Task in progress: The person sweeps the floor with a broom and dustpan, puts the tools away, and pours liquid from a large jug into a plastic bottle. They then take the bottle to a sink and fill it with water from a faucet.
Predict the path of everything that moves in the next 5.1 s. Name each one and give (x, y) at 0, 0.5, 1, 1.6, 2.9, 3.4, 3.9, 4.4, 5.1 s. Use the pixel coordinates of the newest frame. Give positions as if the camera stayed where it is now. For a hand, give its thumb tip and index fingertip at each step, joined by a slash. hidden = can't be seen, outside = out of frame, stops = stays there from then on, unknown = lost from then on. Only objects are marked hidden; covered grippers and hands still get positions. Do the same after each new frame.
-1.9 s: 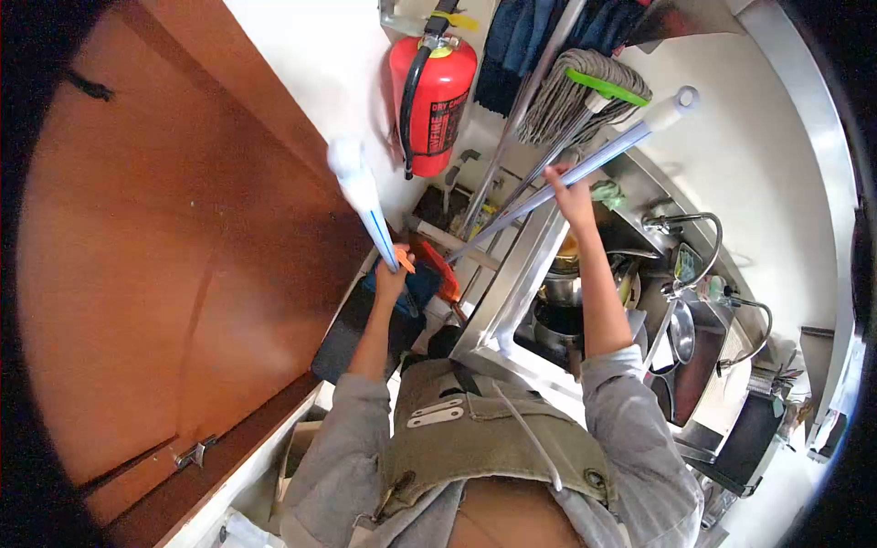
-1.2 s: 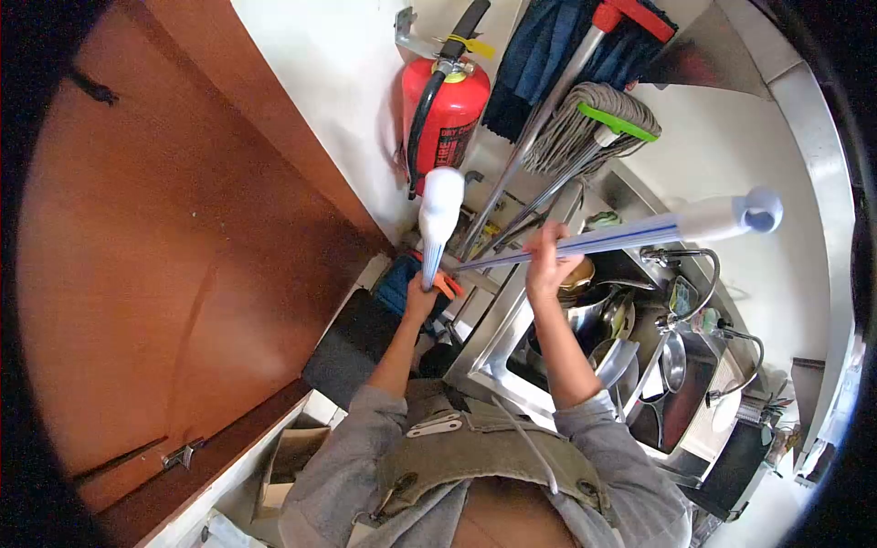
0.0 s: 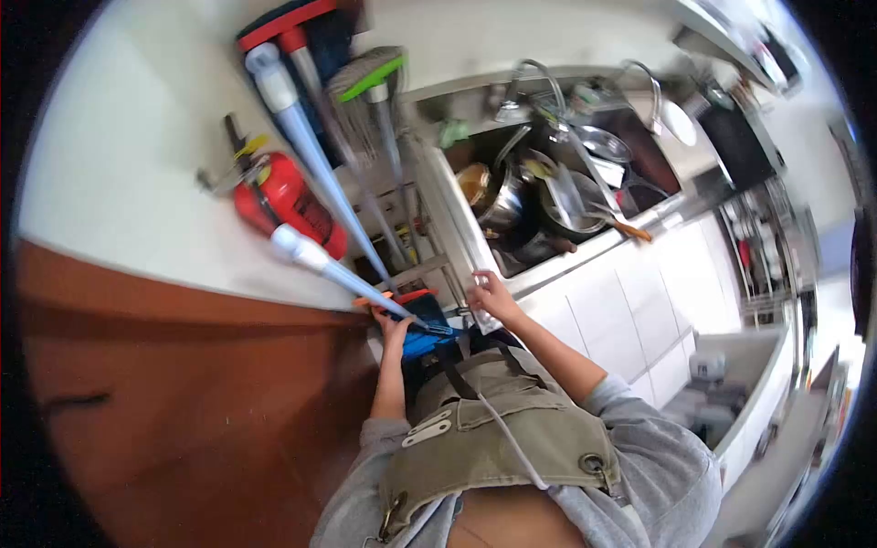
left hand: (415, 315)/(374, 304) (428, 366)/(413, 349) (564, 353)/(558, 344) (614, 336)/(612, 328) (639, 430)/(639, 430) (621, 449)/(619, 448) (600, 513)/(594, 511) outside outside
right hand: (470, 288)/(474, 274) (580, 401)/(589, 391) (647, 440)/(647, 439) (688, 440)/(687, 440) (743, 254)/(742, 260) (668, 385)/(667, 378) (588, 403)/(588, 392) (538, 501)/(538, 490) outside

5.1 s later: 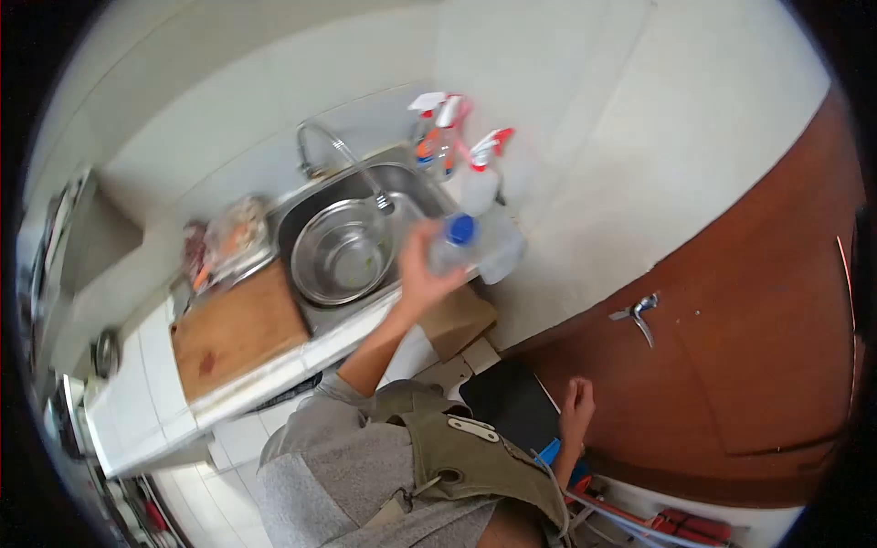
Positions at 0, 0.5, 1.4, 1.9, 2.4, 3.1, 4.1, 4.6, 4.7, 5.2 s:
clear plastic bottle: (451, 247) (394, 523) outside outside outside outside outside outside outside (147, 546)
small blue bottle cap: (460, 229) (414, 522) outside (147, 434) (148, 400) stops
large translucent jug: hidden hidden (224, 382) (224, 382) (224, 382) (224, 382) (228, 439) (164, 457) (136, 448) (125, 419)
white jug cap: hidden hidden hidden hidden hidden hidden (183, 463) (112, 471) (89, 467) hidden
left hand: (467, 262)/(439, 227) (401, 529)/(382, 511) outside outside outside (263, 547)/outside (254, 546)/outside outside outside (147, 543)/(142, 545)
right hand: (576, 381)/(573, 378) (410, 514)/(422, 507) outside (148, 439)/(142, 434) (166, 494)/(163, 495) (203, 418)/(197, 408) (188, 462)/(187, 460) (137, 488)/(133, 484) (120, 487)/(115, 483) unknown

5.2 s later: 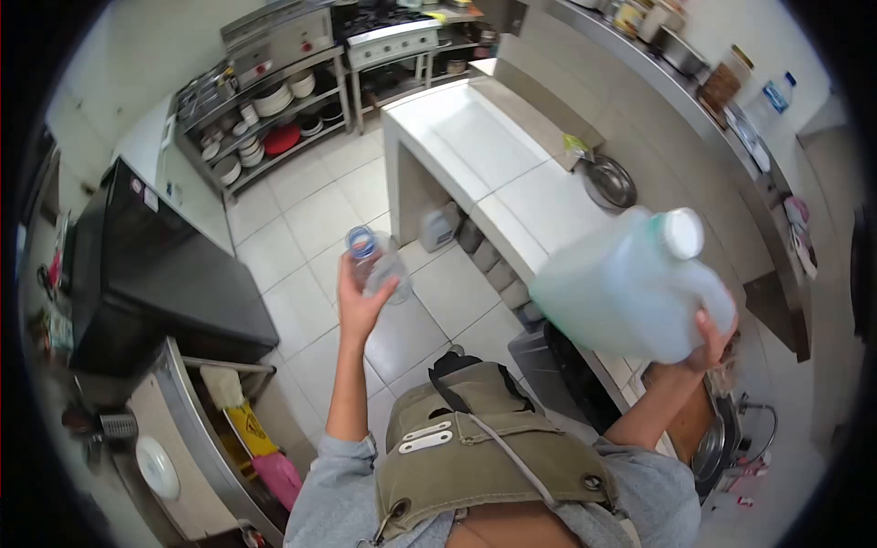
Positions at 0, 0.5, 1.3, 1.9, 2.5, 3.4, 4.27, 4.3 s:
clear plastic bottle: (378, 267) (539, 189) (534, 195) stops
large translucent jug: (630, 288) (639, 320) (578, 318) (552, 314) (578, 309) (633, 290) (653, 285) (653, 284)
white jug cap: (681, 233) (679, 236) (598, 193) (575, 170) (507, 207) (560, 234) (569, 235) (569, 234)
left hand: (396, 277)/(365, 245) (551, 207)/(538, 176) (593, 199)/(614, 191) (585, 197)/(588, 179) (528, 204)/(543, 201) (584, 217)/(589, 240) stops
right hand: (713, 312)/(710, 293) (708, 288)/(709, 296) (648, 246)/(659, 254) (608, 228)/(623, 242) (616, 197)/(637, 215) (593, 144)/(620, 147) (578, 133)/(601, 128) (578, 133)/(601, 128)

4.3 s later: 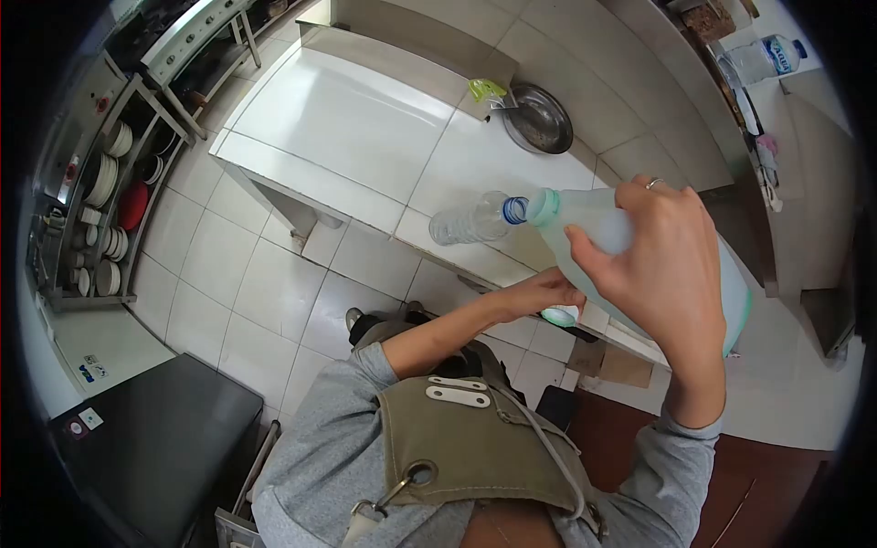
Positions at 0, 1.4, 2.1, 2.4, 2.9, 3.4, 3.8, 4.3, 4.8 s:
left hand: (584, 295)/(585, 302) (592, 286)/(589, 308) (593, 288)/(590, 308) (592, 289)/(589, 307) (590, 291)/(589, 309) (586, 292)/(581, 308) (589, 291)/(581, 310) (589, 296)/(589, 293) (581, 295)/(580, 284)
right hand: (592, 238)/(631, 226) (580, 224)/(618, 215) (583, 224)/(615, 204) (582, 214)/(623, 216) (584, 218)/(628, 220) (596, 217)/(635, 211) (599, 218)/(640, 210) (609, 216)/(641, 205) (620, 213)/(654, 209)

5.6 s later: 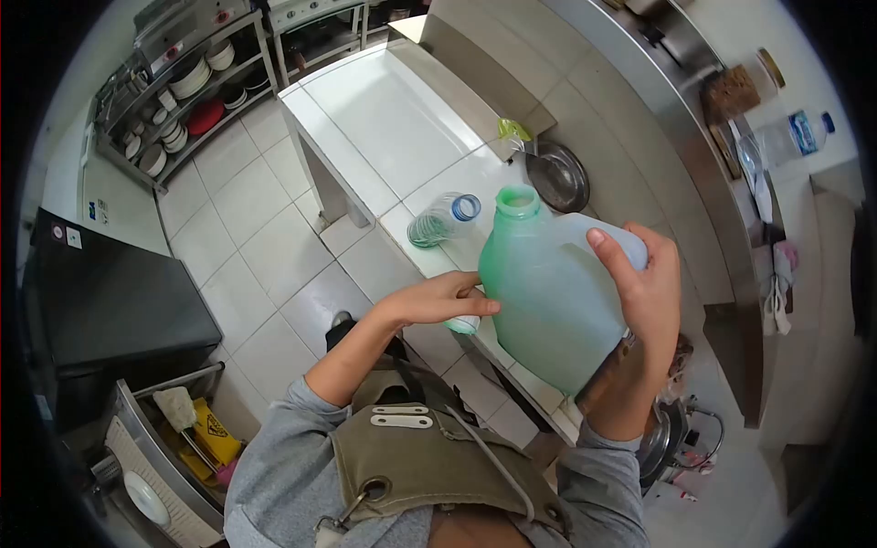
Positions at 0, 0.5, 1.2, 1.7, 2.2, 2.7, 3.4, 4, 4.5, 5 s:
large translucent jug: (555, 295) (620, 456) outside outside outside stops
white jug cap: (463, 323) (466, 417) outside outside outside outside outside outside outside outside
left hand: (498, 308)/(500, 289) (491, 418)/(507, 377) outside outside outside outside outside outside outside outside
right hand: (593, 234)/(617, 265) (653, 462)/(638, 465) outside unknown

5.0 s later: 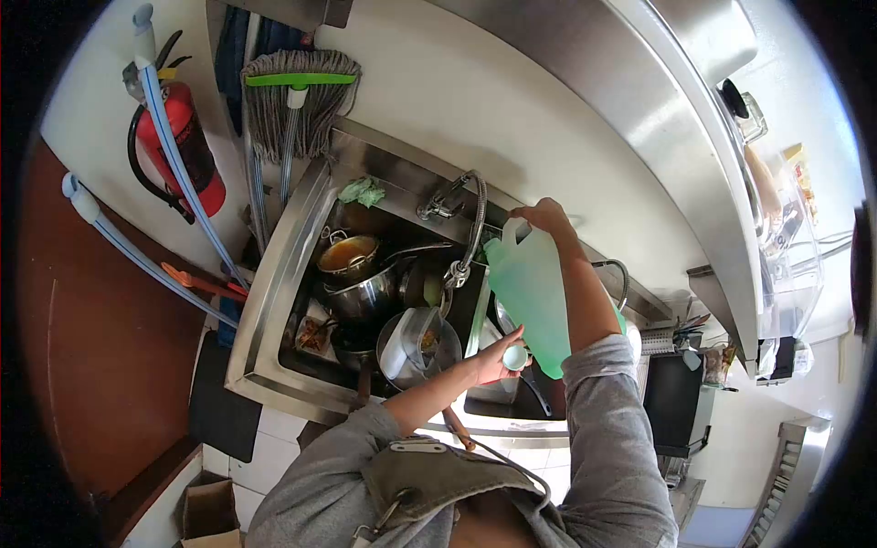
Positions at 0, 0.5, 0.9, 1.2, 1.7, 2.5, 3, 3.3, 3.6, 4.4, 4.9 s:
large translucent jug: (532, 292) (536, 294) (541, 304) (548, 314) (556, 322) (586, 454) outside outside outside outside outside
white jug cap: (515, 356) (504, 347) (499, 349) (491, 345) (497, 351) (591, 420) outside outside outside outside hidden
left hand: (521, 324)/(530, 341) (507, 316)/(522, 338) (502, 319)/(515, 338) (495, 314)/(508, 332) (502, 321)/(512, 339) (603, 412)/(598, 398) outside outside outside outside (418, 490)/(415, 482)
right hand: (511, 214)/(535, 222) (527, 209)/(548, 221) (541, 214)/(563, 233) (571, 235)/(583, 256) (586, 245)/(594, 260) (615, 468)/(609, 475) outside outside outside outside outside

